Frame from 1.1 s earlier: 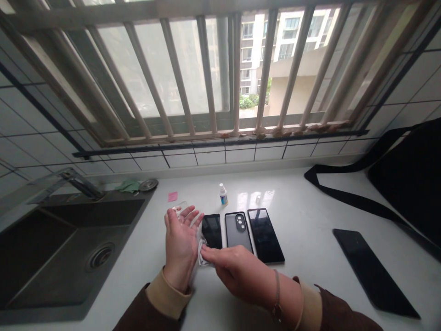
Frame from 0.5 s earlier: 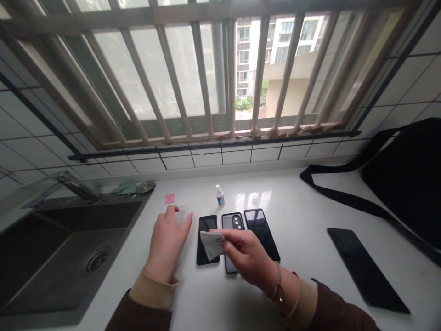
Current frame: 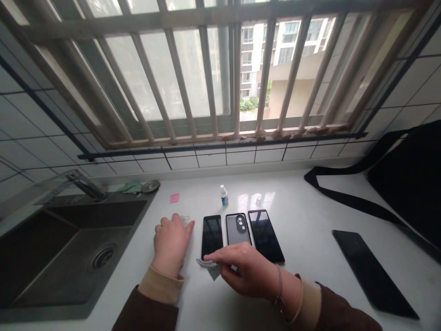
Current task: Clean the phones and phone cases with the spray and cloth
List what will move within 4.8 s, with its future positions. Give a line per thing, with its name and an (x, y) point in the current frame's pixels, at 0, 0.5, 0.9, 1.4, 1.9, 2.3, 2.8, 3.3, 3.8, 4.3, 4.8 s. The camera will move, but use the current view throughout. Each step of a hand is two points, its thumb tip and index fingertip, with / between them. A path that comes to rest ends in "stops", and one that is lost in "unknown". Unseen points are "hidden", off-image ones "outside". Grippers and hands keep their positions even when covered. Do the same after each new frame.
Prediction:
clear phone case: (182, 228) (176, 233) (170, 239) stops
grey cleaning cloth: (210, 268) (204, 282) (205, 289) (205, 295) (210, 266) (216, 232) (203, 262) (208, 244) (236, 221) (218, 230) (210, 250)
lilac smartphone: (212, 236) (212, 236) (213, 239) (209, 243) (202, 242) (217, 266) (197, 242) (209, 228) (211, 235) (212, 243) (205, 230)
left hand: (190, 221)/(179, 222) (199, 212)/(191, 205) (210, 217)/(206, 218) (212, 213)/(205, 219) (207, 213)/(212, 220) (212, 214)/(236, 223) (192, 210)/(215, 219) (205, 211)/(225, 215) (209, 213)/(227, 219) (217, 216)/(232, 220) (204, 211)/(222, 219)
right hand: (224, 269)/(203, 263) (221, 283)/(201, 283) (219, 287)/(202, 289) (219, 292)/(199, 297) (218, 258)/(210, 262) (231, 236)/(216, 225) (213, 277)/(195, 268) (219, 256)/(204, 248) (240, 219)/(233, 216) (229, 243)/(210, 232) (224, 250)/(208, 244)

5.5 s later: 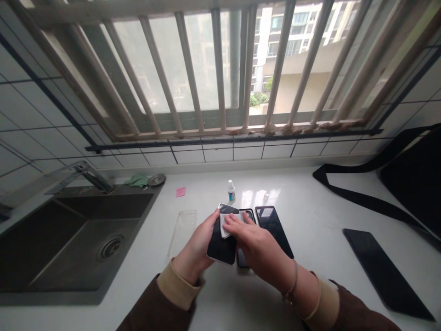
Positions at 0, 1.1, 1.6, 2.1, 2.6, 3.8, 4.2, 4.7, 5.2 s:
grey cleaning cloth: (228, 225) (224, 234) (241, 228) (235, 214) (246, 208) (235, 225) (227, 234) (256, 204) (239, 216)
lilac smartphone: (223, 235) (217, 227) (216, 225) (222, 250) (223, 232) (206, 214) (201, 213) (226, 227) (234, 253)
left hand: (223, 211)/(236, 216) (216, 207)/(228, 211) (214, 205)/(229, 214) (229, 218)/(247, 238) (221, 208)/(239, 218) (191, 209)/(212, 204) (209, 208)/(203, 203) (218, 206)/(238, 213) (240, 227)/(251, 243)
right hand: (242, 235)/(223, 227) (239, 242)/(221, 239) (252, 223)/(240, 220) (247, 222)/(235, 214) (253, 211)/(243, 205) (238, 222)/(228, 217) (231, 235)/(224, 235) (260, 205)/(253, 202) (249, 223)/(237, 211)

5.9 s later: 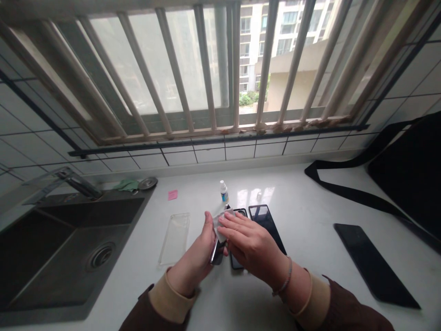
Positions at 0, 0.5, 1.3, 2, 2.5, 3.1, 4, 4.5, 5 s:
grey cleaning cloth: (221, 225) (214, 241) (220, 220) (236, 222) (226, 229) (231, 235) (221, 228) (225, 215) (233, 208)
lilac smartphone: (220, 244) (217, 230) (205, 213) (226, 240) (207, 229) (204, 219) (219, 229) (228, 248) (229, 242)
left hand: (216, 213)/(235, 216) (220, 214)/(218, 209) (203, 206)/(208, 208) (218, 215)/(217, 211) (194, 206)/(194, 204) (194, 217)/(205, 206) (208, 208)/(215, 200) (230, 224)/(231, 206) (234, 226)/(232, 210)
right hand: (229, 241)/(213, 232) (226, 250)/(210, 248) (233, 241)/(217, 231) (230, 226)/(225, 218) (223, 232)/(216, 229) (224, 227)/(219, 229) (232, 235)/(218, 222) (234, 232)/(221, 218) (242, 219)/(231, 203)

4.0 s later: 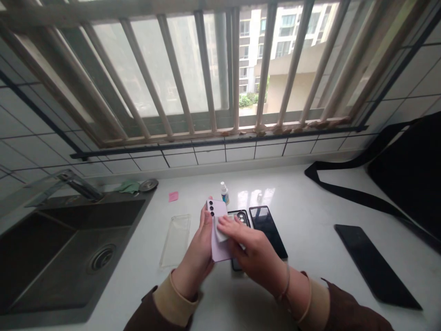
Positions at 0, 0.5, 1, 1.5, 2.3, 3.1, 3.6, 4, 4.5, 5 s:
grey cleaning cloth: (222, 229) (225, 217) (234, 209) (212, 257) (232, 227) (234, 227) (233, 227) (230, 234) (220, 277) (221, 258)
lilac smartphone: (220, 231) (233, 250) (240, 242) (217, 230) (198, 218) (184, 226) (202, 226) (207, 225) (205, 225) (203, 228)
left hand: (209, 210)/(216, 201) (230, 226)/(232, 208) (234, 227)/(232, 211) (201, 208)/(228, 220) (185, 204)/(187, 197) (186, 223)/(176, 222) (203, 225)/(192, 218) (209, 224)/(197, 216) (207, 223)/(195, 219) (218, 221)/(214, 224)
right hand: (233, 236)/(219, 223) (235, 233)/(222, 220) (243, 220)/(231, 204) (227, 260)/(207, 256) (238, 227)/(228, 221) (239, 227)/(230, 221) (238, 228)/(229, 223) (234, 236)/(224, 235) (229, 277)/(215, 280) (227, 258)/(219, 261)

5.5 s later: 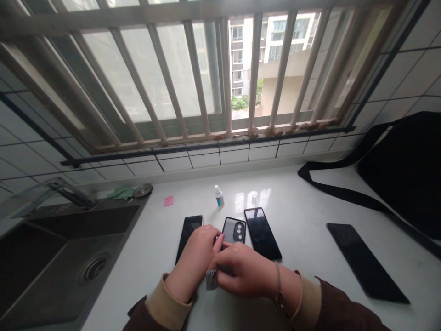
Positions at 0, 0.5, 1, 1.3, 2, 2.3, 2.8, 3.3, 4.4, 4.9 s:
grey cleaning cloth: (212, 279) (215, 271) (232, 221) (235, 219) (225, 219) (226, 221) (224, 221) (211, 250) (207, 265) (228, 214)
black-rimmed translucent phone case: (234, 234) (230, 234) (219, 237) (219, 237) (223, 248) (224, 249) (224, 252) (215, 236) (209, 233) (220, 248)
left hand: (223, 235)/(222, 243) (221, 225)/(218, 236) (209, 216)/(226, 220) (209, 216)/(230, 224) (217, 222)/(238, 234) (220, 224)/(239, 236) (221, 225)/(242, 239) (206, 216)/(225, 228) (199, 214)/(221, 225) (214, 220)/(234, 235)
right hand: (218, 277)/(211, 281) (220, 266)/(211, 271) (236, 216)/(229, 217) (240, 213)/(233, 212) (233, 226)/(226, 221) (232, 229)/(224, 225) (231, 229)/(219, 221) (220, 255)/(209, 257) (217, 264)/(206, 267) (236, 219)/(229, 214)

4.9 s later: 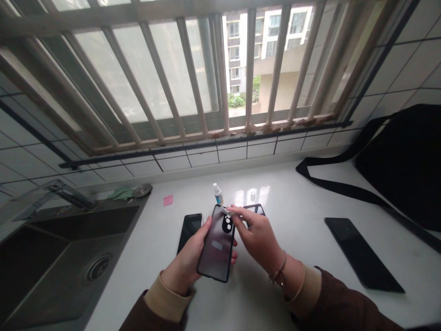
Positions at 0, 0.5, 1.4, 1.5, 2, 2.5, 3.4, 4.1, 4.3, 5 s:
grey cleaning cloth: (227, 211) (206, 254) (225, 214) (221, 222) (215, 250) (224, 220) (216, 245) (209, 247) (238, 214) (220, 232)
black-rimmed translucent phone case: (217, 244) (213, 236) (215, 247) (214, 245) (206, 229) (218, 242) (210, 226) (205, 227) (212, 233) (220, 248)
left hand: (213, 217)/(233, 232) (209, 216)/(224, 219) (215, 220)/(232, 234) (214, 219)/(230, 230) (198, 213)/(215, 218) (215, 218)/(231, 228) (205, 211)/(216, 215) (195, 211)/(214, 217) (202, 212)/(220, 219) (217, 220)/(233, 235)
right hand: (235, 216)/(228, 211) (213, 261)/(205, 267) (234, 218)/(225, 215) (227, 228)/(217, 228) (221, 247)/(215, 248) (231, 225)/(221, 221) (223, 230)/(219, 233) (219, 244)/(213, 246) (238, 209)/(236, 207) (223, 236)/(211, 236)

